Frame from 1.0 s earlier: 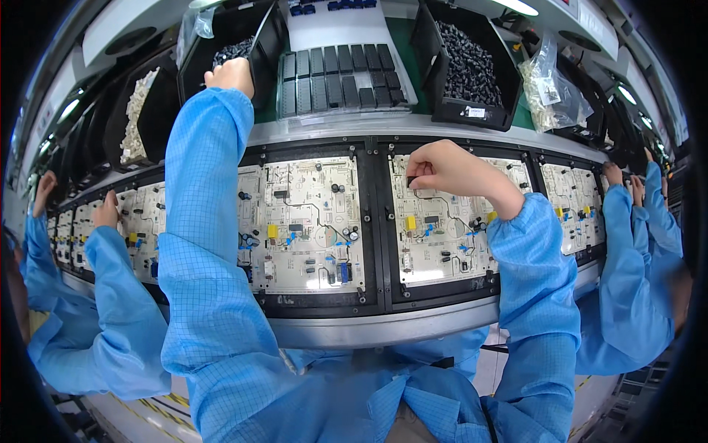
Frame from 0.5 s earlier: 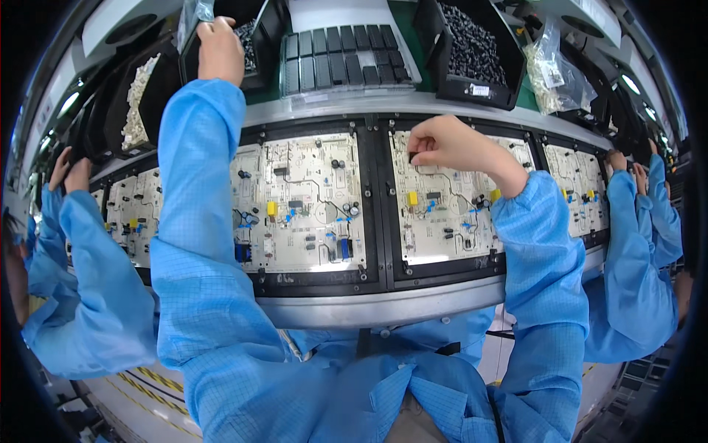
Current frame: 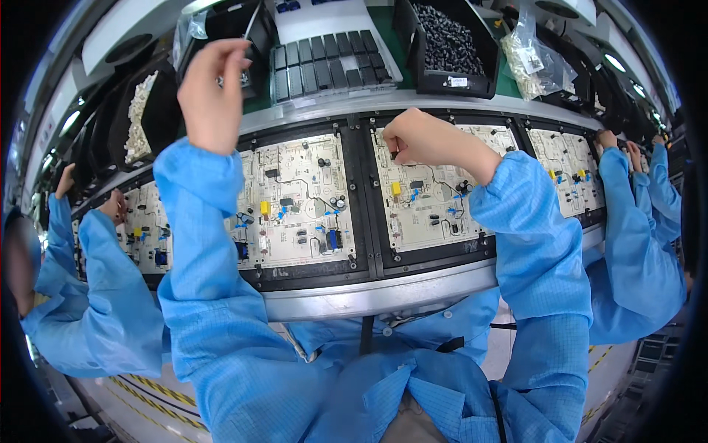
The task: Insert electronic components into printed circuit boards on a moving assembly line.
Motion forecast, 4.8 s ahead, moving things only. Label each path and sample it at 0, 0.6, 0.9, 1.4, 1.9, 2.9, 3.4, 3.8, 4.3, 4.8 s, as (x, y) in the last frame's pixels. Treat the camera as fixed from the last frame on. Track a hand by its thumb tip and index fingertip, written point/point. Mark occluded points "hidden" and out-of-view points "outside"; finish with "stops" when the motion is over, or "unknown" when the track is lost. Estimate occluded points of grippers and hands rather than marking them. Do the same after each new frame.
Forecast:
black cylindrical capacitor: hidden hidden hidden hidden (281, 140) (290, 143) (300, 144) (303, 144) (309, 143) (313, 143)
blue and black connector: hidden hidden hidden (308, 3) (450, 112) (463, 211) (453, 215) stops
left hand: (238, 56)/(245, 44) (284, 144)/(283, 116) (296, 162)/(296, 125) (289, 158)/(289, 120) (282, 149)/(278, 125) (292, 150)/(292, 132) (303, 152)/(302, 136) (308, 153)/(306, 136) (312, 153)/(313, 132) (316, 152)/(315, 134)
right hand: (401, 160)/(402, 149) (347, 14)/(342, 2) (334, 5)/(330, 0) (315, 8)/outside (459, 134)/(443, 109) (467, 228)/(462, 208) (457, 234)/(460, 209) stops

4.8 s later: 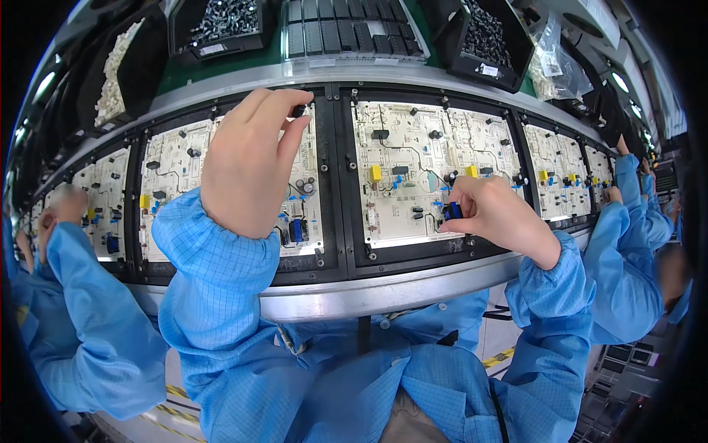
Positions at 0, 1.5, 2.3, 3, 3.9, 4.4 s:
black cylindrical capacitor: (298, 111) (336, 117) (345, 111) (407, 168) (490, 213) hidden
small black component: hidden hidden hidden hidden (510, 60) (515, 79)
left hand: (300, 122)/(301, 99) (338, 127)/(341, 110) (348, 120)/(350, 102) (399, 180)/(405, 157) (492, 222)/(493, 211) (487, 218)/(495, 207)
right hand: (446, 231)/(457, 205) (467, 228)/(456, 202) (470, 226)/(458, 202) (470, 48)/(470, 38) (514, 64)/(508, 58) (515, 82)/(515, 75)

